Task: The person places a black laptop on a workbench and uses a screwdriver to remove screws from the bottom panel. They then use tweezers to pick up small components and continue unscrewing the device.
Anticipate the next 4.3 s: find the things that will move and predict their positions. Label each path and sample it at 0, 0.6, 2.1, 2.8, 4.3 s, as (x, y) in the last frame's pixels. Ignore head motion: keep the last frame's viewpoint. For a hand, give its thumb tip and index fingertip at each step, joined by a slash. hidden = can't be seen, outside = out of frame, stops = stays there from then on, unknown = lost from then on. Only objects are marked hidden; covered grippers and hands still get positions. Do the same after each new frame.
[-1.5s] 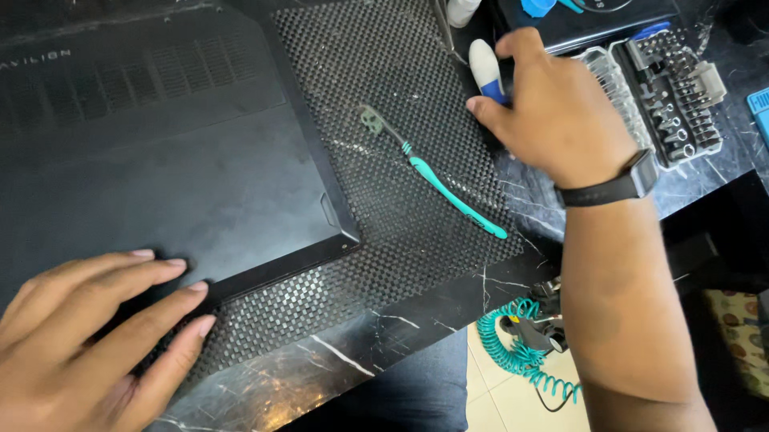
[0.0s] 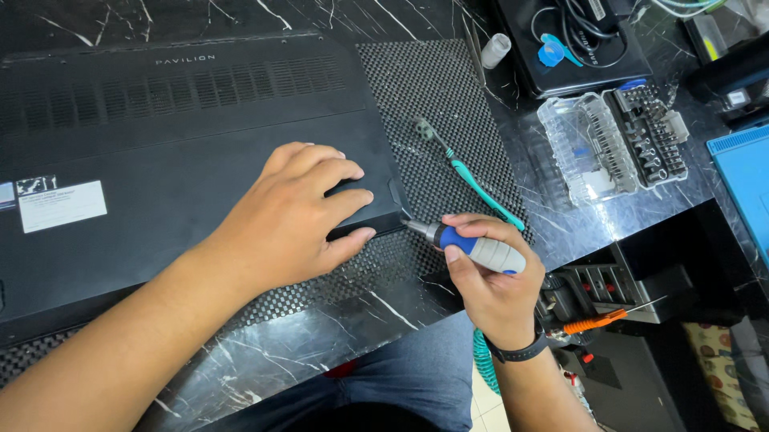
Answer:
gray and blue screwdriver: (471, 247) (416, 289) (455, 282) (481, 243) (480, 237)
left hand: (369, 237)/(367, 202) (370, 234)/(367, 201) (375, 243)/(381, 193) (380, 243)/(385, 192) (444, 258)/(455, 223)
right hand: (451, 244)/(461, 233) (398, 281)/(406, 269) (425, 275)/(432, 267) (447, 245)/(459, 238) (609, 119)/(590, 123)

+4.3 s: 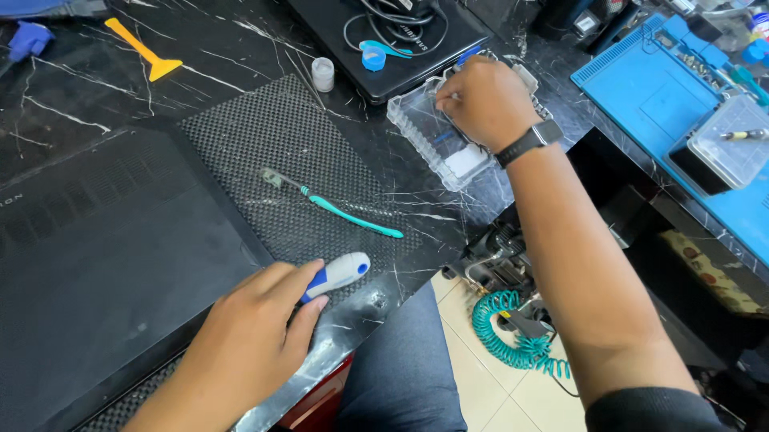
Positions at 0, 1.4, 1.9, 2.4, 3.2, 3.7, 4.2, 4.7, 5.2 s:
gray and blue screwdriver: (327, 278) outside outside outside outside outside outside outside outside
left hand: (318, 304)/(321, 264) outside outside outside outside outside outside outside outside
right hand: (455, 98)/(442, 108) (197, 406)/(189, 406) outside outside (86, 420)/(87, 420) (99, 401)/(79, 405) (107, 411)/(107, 428) (96, 410)/(129, 415) (80, 427)/(91, 421)

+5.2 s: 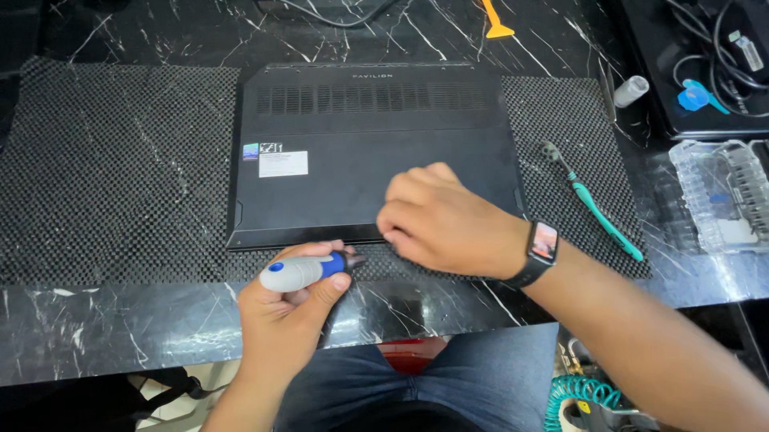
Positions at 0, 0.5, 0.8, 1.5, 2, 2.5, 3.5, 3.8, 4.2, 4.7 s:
gray and blue screwdriver: (308, 269) (338, 255) (334, 257) (330, 257) (337, 260) (344, 263) (351, 264) (352, 264) (362, 261) (374, 265)
left hand: (346, 281)/(331, 252) (371, 261)/(355, 236) (370, 257)/(354, 235) (366, 259)/(348, 237) (372, 259)/(353, 237) (376, 260)/(359, 239) (382, 258)/(368, 239) (385, 258)/(370, 238) (392, 255)/(378, 235) (374, 263)/(388, 272)
right hand: (390, 236)/(396, 237) (391, 232)/(392, 231) (391, 230)/(392, 232) (394, 230)/(393, 233) (394, 230)/(393, 232) (397, 242)/(403, 225) (399, 240)/(403, 227) (400, 239)/(404, 226) (427, 219)/(416, 202) (397, 285)/(385, 303)

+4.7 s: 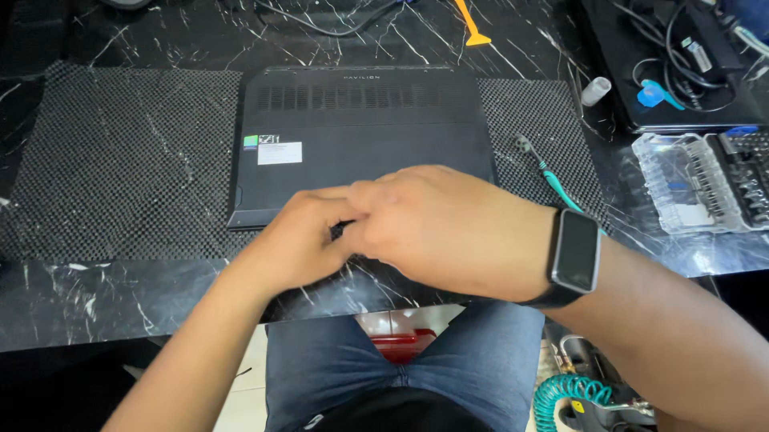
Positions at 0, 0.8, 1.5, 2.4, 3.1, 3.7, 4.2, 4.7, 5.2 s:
gray and blue screwdriver: (359, 238) (381, 237) (386, 250) (395, 250) (390, 252) (372, 239) (378, 243) (368, 251) (465, 242)
left hand: (358, 234)/(370, 241) (373, 245)/(378, 239) (376, 255)/(387, 244) (377, 255)/(396, 243) (376, 251)/(390, 237) (371, 253)/(379, 236) (333, 227)/(343, 185) (327, 228)/(339, 186) (328, 226)/(342, 180)
right hand: (376, 245)/(365, 261) (373, 265)/(371, 232) (356, 286)/(391, 255) (382, 287)/(377, 262) (365, 283)/(371, 250) (359, 277)/(351, 261) (367, 267)/(362, 246) (359, 277)/(350, 259) (463, 259)/(472, 235)

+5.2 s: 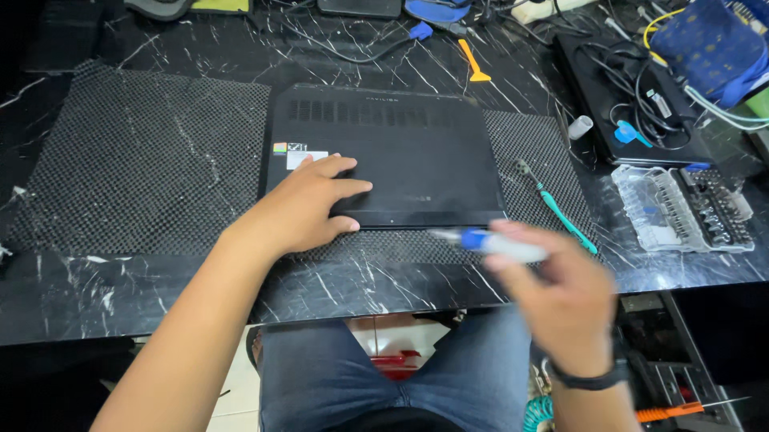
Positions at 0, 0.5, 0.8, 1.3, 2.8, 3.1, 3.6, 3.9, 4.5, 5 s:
gray and blue screwdriver: (490, 244) (495, 253) (456, 256) stops
metal tweezers: (561, 126) (561, 126) (561, 126) (561, 126) hidden (529, 163) (537, 301) (552, 268) (553, 240) (550, 236)
left hand: (354, 229)/(369, 187) (474, 280)/(485, 250) (479, 274)/(483, 242) (462, 268)/(461, 241) (240, 259)/(249, 223) (493, 194)/(504, 139) (508, 289)/(508, 299) (503, 276)/(505, 240) (440, 254)/(442, 242) (446, 252)/(454, 224)
right hand: (493, 255)/(503, 234) (505, 265)/(508, 247) (602, 214)/(602, 207) (642, 181)/(634, 174) (577, 131)/(572, 123) (575, 171)/(582, 187) (540, 295)/(540, 271) (559, 258)/(546, 277) (523, 229)/(526, 224) (520, 226)/(520, 221)

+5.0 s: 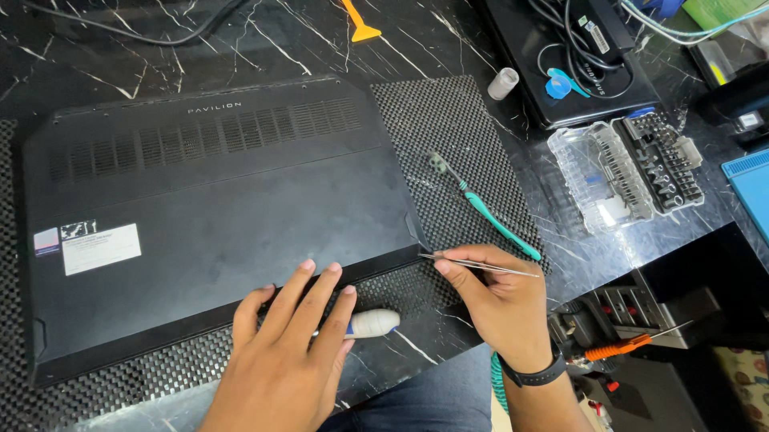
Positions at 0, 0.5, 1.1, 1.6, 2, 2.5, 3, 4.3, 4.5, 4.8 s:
metal tweezers: (481, 265) (460, 289) (469, 291) (478, 281) (467, 289) (456, 296) (478, 279) (478, 284) (475, 282) (441, 309)
right hand: (441, 263)/(440, 255) (427, 274)/(433, 268) (432, 280)/(438, 275) (440, 272)/(443, 266) (431, 272)/(439, 274) (428, 276)/(435, 278) (439, 270)/(444, 266) (436, 268)/(440, 270) (432, 266)/(438, 269) (419, 273)/(430, 289)

